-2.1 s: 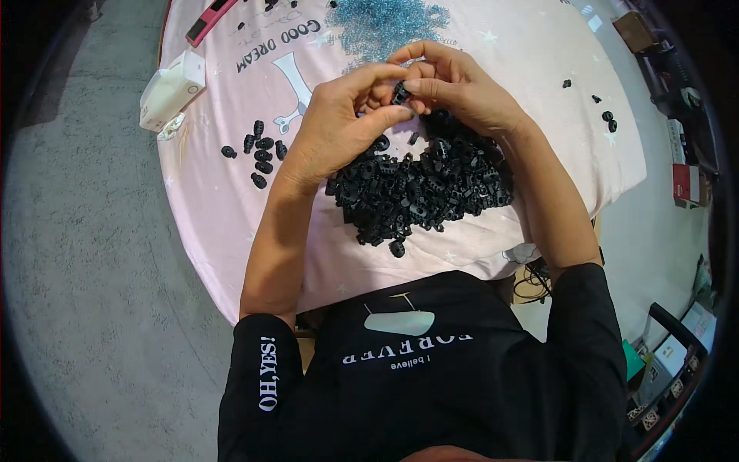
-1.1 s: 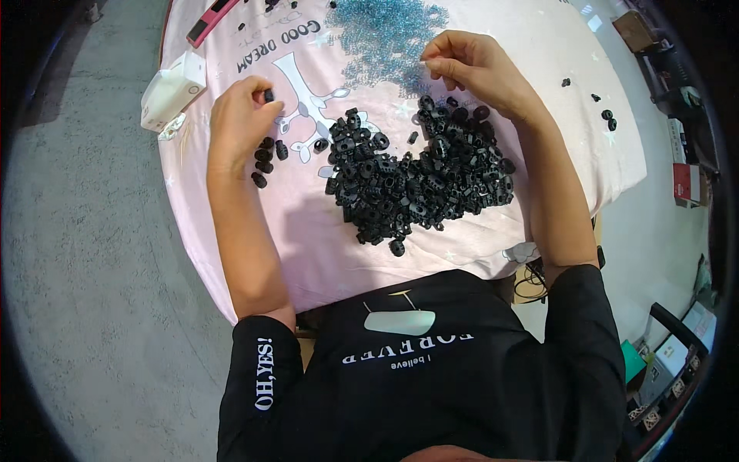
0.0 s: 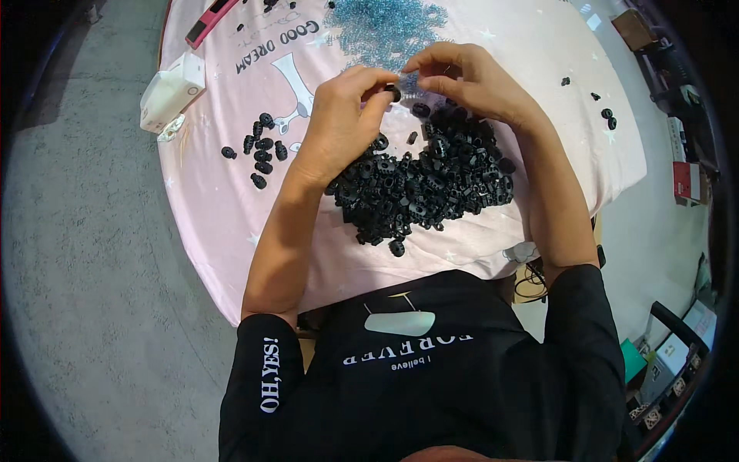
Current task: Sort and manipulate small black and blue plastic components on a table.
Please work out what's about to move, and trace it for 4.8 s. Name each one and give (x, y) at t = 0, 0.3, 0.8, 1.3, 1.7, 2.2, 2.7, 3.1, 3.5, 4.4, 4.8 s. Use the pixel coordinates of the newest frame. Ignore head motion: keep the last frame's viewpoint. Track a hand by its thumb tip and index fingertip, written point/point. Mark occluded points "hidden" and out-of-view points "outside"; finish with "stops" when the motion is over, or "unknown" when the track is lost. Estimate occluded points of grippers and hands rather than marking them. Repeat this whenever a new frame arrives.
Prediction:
black oval cord lock: (393, 92) (410, 80) (422, 56) (415, 65) (412, 67) (410, 71) (405, 78) (404, 80) (408, 75) (411, 71) (403, 78)
small black plunger insert: (411, 137) (411, 137) (411, 137) (411, 137) (411, 137) (411, 137) (411, 137) (411, 137) (411, 137) (390, 90) (394, 83)
left hand: (389, 94)/(393, 80) (393, 84)/(397, 78) (380, 93)/(384, 85) (383, 98)/(381, 88) (384, 101)/(382, 93) (378, 98)/(376, 94) (391, 85)/(390, 85) (392, 82)/(389, 81) (398, 87)/(390, 89) (390, 92)/(395, 86) (387, 84)/(388, 80)
right hand: (422, 91)/(410, 81) (413, 82)/(402, 73) (425, 56)/(412, 47) (421, 69)/(405, 58) (419, 67)/(408, 59) (416, 68)/(405, 65) (413, 74)/(399, 73) (412, 77)/(397, 75) (416, 71)/(401, 69) (416, 68)/(405, 66) (411, 75)/(399, 73)

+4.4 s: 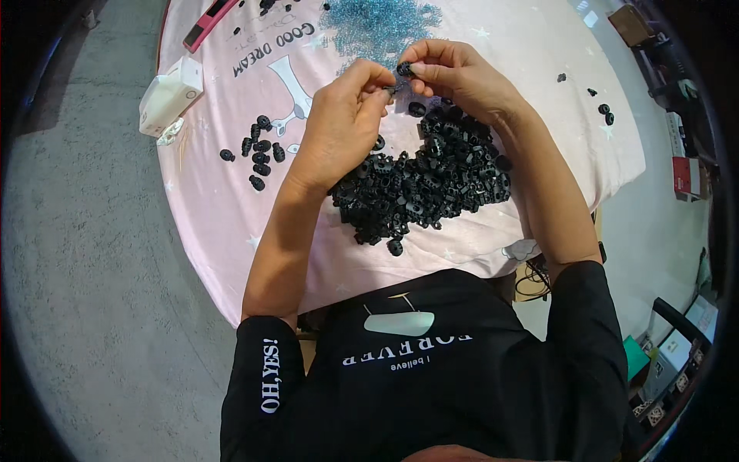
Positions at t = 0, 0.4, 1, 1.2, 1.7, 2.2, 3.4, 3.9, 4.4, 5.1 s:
black oval cord lock: (404, 70) (397, 78) (393, 85) (388, 84) (399, 78) (396, 94) hidden (252, 107) stops
black oval cord lock: (417, 109) (417, 109) (417, 109) (417, 109) (417, 109) hidden (414, 111) (424, 84) (409, 81) (403, 88)
left hand: (385, 92)/(390, 86) (382, 85)/(383, 80) (380, 87)/(379, 84) (378, 85)/(378, 82) (395, 91)/(390, 82) (402, 111)/(400, 90) (304, 77)/(305, 70) (403, 99)/(401, 94) (387, 85)/(385, 81) (390, 90)/(389, 88)
right hand: (411, 68)/(400, 66) (406, 74)/(394, 73) (399, 84)/(394, 83) (395, 84)/(389, 82) (404, 72)/(392, 72) (400, 85)/(385, 72) (418, 112)/(422, 98) (426, 82)/(431, 80) (414, 80)/(412, 81) (411, 87)/(402, 85)

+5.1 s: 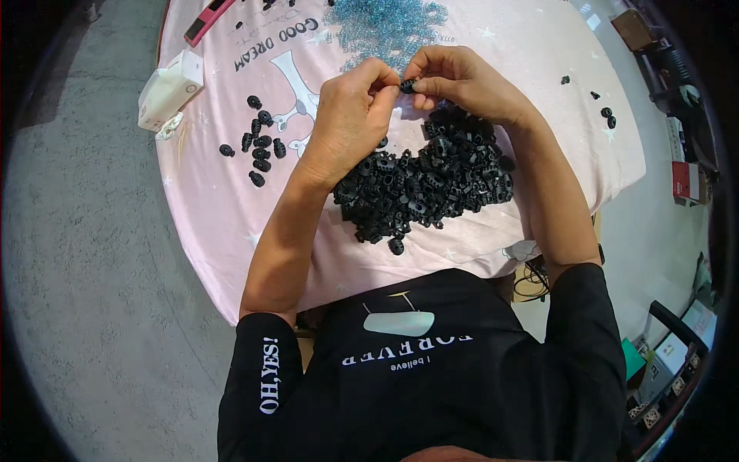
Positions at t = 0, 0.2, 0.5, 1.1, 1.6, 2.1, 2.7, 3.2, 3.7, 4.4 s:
small black plunger insert: hidden hidden hidden (408, 153) (394, 119) (393, 101) (395, 78) (394, 79) hidden hidden
left hand: (395, 88)/(393, 85) (395, 88)/(393, 87) (400, 95)/(398, 95) (402, 146)/(408, 141) (387, 118)/(386, 109) (388, 104)/(392, 95) (391, 79)/(392, 77) (389, 80)/(392, 78) (387, 81)/(389, 78) (403, 100)/(403, 76)
right hand: (415, 85)/(406, 83) (414, 84)/(405, 82) (415, 87)/(405, 85) (419, 78)/(402, 67) (419, 76)/(403, 69) (415, 72)/(404, 73) (412, 73)/(401, 73) (409, 78)/(399, 77) (403, 78)/(394, 78) (406, 78)/(388, 64)

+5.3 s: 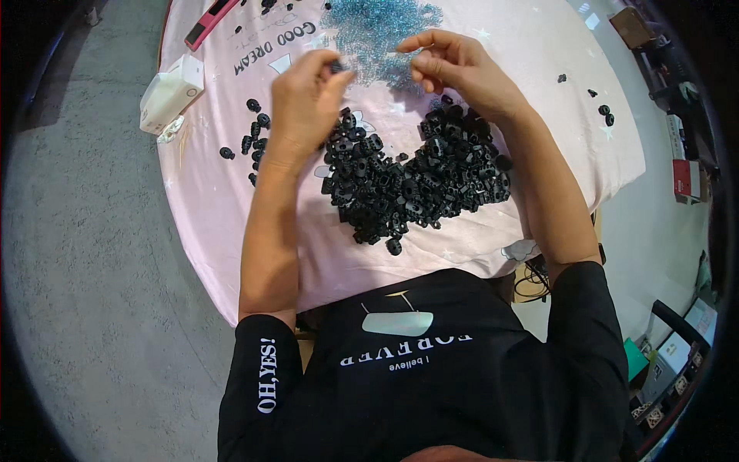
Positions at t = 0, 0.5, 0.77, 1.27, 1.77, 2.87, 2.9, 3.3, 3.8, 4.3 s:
black oval cord lock: (336, 67) (304, 81) (289, 88) (265, 101) stops
left hand: (348, 76)/(339, 63) (277, 90)/(266, 83) (321, 75)/(319, 68) (399, 94)/(400, 86) (398, 99)/(396, 92) (395, 92)/(394, 84) (396, 90)/(395, 84) (392, 85)/(395, 76) stops
right hand: (413, 62)/(400, 57) (432, 72)/(430, 71) (423, 91)/(421, 83) (424, 84)/(421, 78) (425, 90)/(421, 83) (417, 92)/(410, 82) (416, 91)/(409, 82) (411, 83)/(412, 78) (407, 82)/(406, 81) (408, 81)/(401, 76)

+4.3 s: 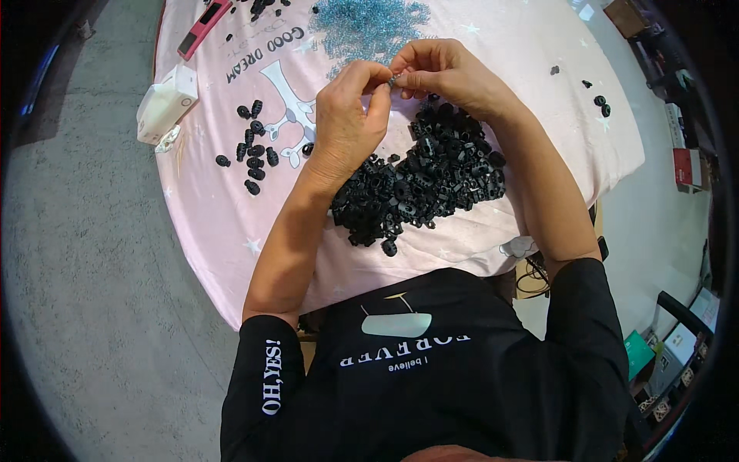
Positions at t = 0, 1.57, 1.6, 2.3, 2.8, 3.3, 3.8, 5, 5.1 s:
left hand: (385, 83)/(385, 74) (378, 85)/(381, 77) (378, 85)/(382, 77) (387, 91)/(386, 77) (384, 85)/(384, 69) (383, 88)/(383, 76) (385, 86)/(383, 80) (381, 80)/(381, 88) (381, 79)/(379, 92)

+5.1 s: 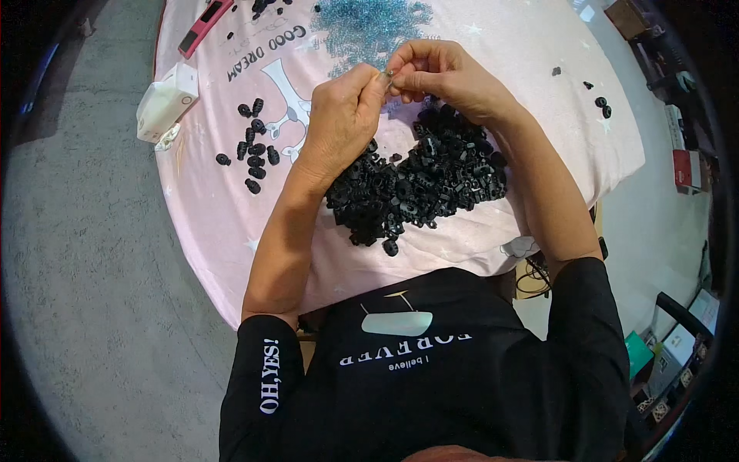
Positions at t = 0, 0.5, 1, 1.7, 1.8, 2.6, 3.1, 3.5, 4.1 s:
black oval cord lock: hidden hidden hidden hidden hidden hidden (393, 90) (401, 71) (398, 76)
left hand: (383, 79)/(381, 91) (362, 70)/(365, 79) (348, 75)/(352, 73) (410, 122)/(415, 115) (414, 128)/(419, 118) (408, 134)/(409, 125) (390, 97)/(385, 87) (364, 99)/(364, 94) (368, 97)/(366, 93)
right hand: (394, 80)/(389, 76) (403, 109)/(394, 99) (416, 94)/(410, 87) (430, 85)/(422, 82) (430, 83)/(421, 80) (422, 85)/(426, 81) (405, 93)/(396, 85) (404, 68)/(398, 70) (403, 74)/(395, 73)

